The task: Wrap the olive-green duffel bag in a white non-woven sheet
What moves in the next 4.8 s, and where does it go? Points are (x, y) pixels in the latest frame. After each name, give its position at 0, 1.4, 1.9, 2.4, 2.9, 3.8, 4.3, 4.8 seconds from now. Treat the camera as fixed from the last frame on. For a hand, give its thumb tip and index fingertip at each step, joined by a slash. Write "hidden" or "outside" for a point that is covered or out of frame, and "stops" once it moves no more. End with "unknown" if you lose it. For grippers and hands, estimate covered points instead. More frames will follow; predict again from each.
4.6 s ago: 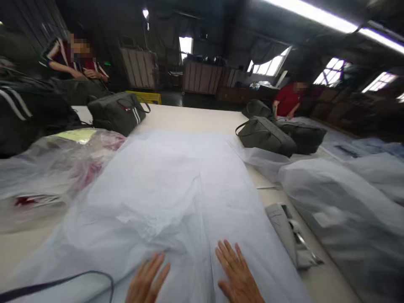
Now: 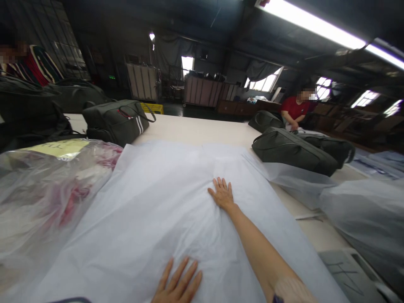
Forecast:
white non-woven sheet: (161, 223) (166, 270) hidden hidden hidden outside outside (186, 299)
left hand: (192, 295)/(202, 271) (194, 267)/(191, 236) unknown
right hand: (209, 189)/(215, 180) (226, 211)/(226, 195) unknown

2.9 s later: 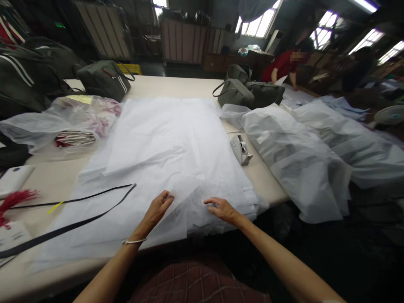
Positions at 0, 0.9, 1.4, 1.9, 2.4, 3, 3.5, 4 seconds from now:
white non-woven sheet: (148, 168) (157, 172) (162, 168) (166, 158) (167, 157) (170, 156) (166, 151) (166, 151)
left hand: (173, 198)/(174, 200) (175, 223)/(189, 212) (189, 205)/(193, 195) (184, 178)/(186, 164) (178, 172)/(176, 158) (175, 173)/(174, 158) (178, 165)/(179, 157) (176, 164)/(178, 155)
right hand: (208, 209)/(203, 205) (213, 201)/(208, 201) (203, 204)/(196, 192) (199, 170)/(195, 165) (184, 156)/(183, 148) (186, 154)/(184, 146) (201, 142)/(199, 139) (249, 149)/(247, 153)

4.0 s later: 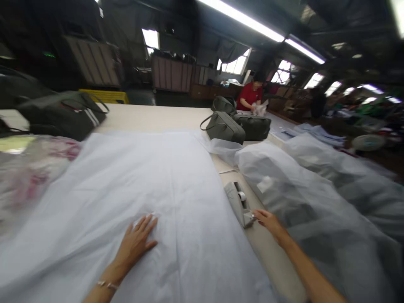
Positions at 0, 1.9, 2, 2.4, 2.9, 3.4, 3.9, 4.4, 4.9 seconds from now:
left hand: (151, 239)/(155, 221) (159, 244)/(158, 221) (158, 239)/(159, 222) unknown
right hand: (254, 211)/(251, 212) (165, 159)/(170, 162) (162, 155)/(166, 158) (166, 162)/(170, 160) (202, 172)/(205, 171) (257, 209)/(257, 212) (256, 211)/(255, 212) (259, 228)/(260, 229) (175, 215)/(181, 215)

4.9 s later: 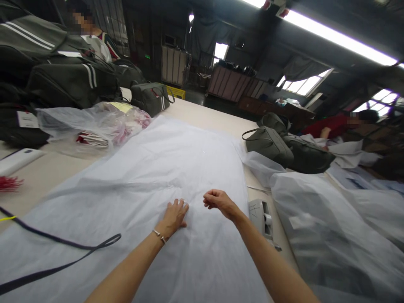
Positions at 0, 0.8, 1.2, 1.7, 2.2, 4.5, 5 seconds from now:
white non-woven sheet: (167, 189) (167, 189) (167, 189) (167, 189) (167, 189) (167, 189) (169, 167)
left hand: (184, 226)/(188, 207) (184, 226)/(188, 206) (182, 222)/(187, 207) outside/(173, 270) outside/(174, 271) unknown
right hand: (204, 194)/(206, 198) (202, 188)/(206, 190) (280, 229)/(279, 231) (274, 235)/(276, 240) (279, 253)/(283, 258) unknown

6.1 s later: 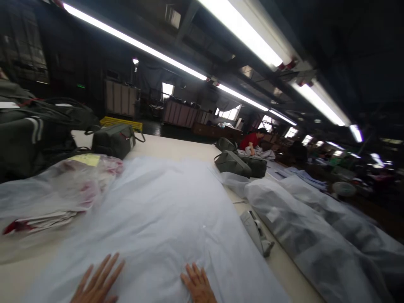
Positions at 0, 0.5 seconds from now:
left hand: (114, 281)/(125, 261) outside/(103, 270)
right hand: outside/(183, 276) (173, 249)/(174, 236)

